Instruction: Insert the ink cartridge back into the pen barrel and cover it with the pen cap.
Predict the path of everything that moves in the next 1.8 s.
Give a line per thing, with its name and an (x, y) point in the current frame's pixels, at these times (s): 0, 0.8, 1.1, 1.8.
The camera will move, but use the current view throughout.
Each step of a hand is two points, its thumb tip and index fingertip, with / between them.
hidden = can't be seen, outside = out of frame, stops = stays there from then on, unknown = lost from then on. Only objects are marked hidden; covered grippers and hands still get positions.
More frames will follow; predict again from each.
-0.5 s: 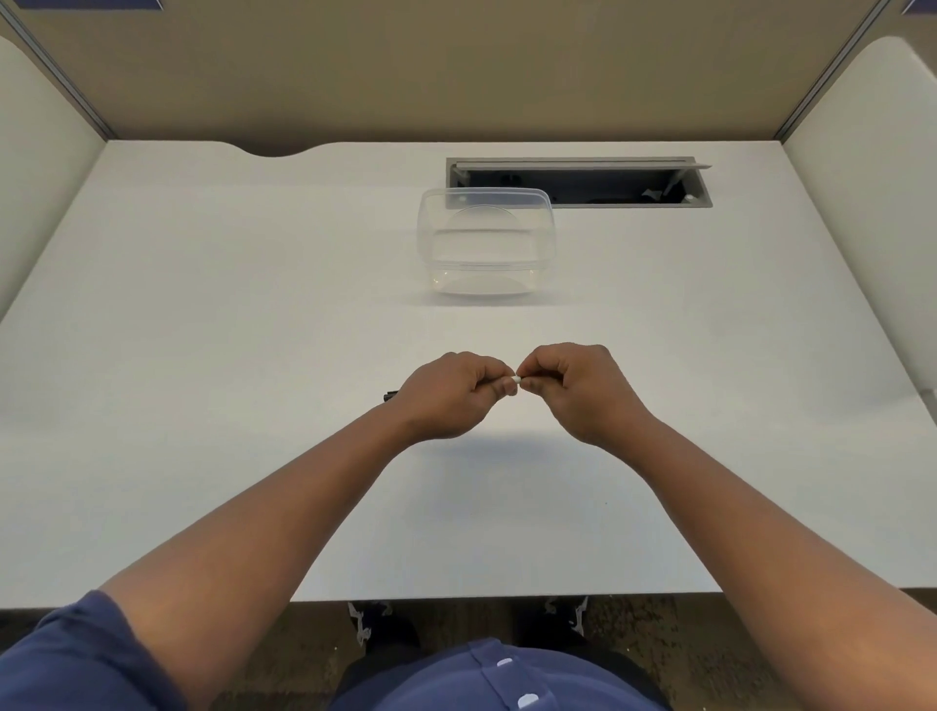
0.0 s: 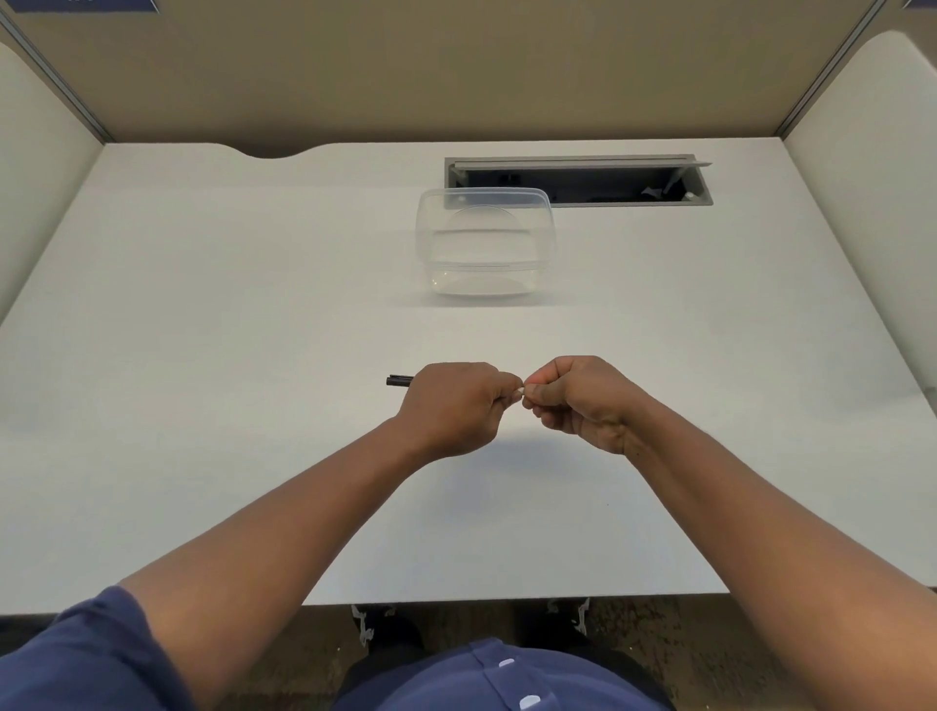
white pen with black cap: (460, 386) (497, 364) (496, 364) (490, 369)
left hand: (512, 386)/(493, 404) (437, 363)/(448, 357) (437, 363)/(446, 356) (435, 374)/(443, 363)
right hand: (529, 399)/(531, 395) (560, 372)/(559, 366) (553, 371)/(544, 364) (545, 376)/(536, 368)

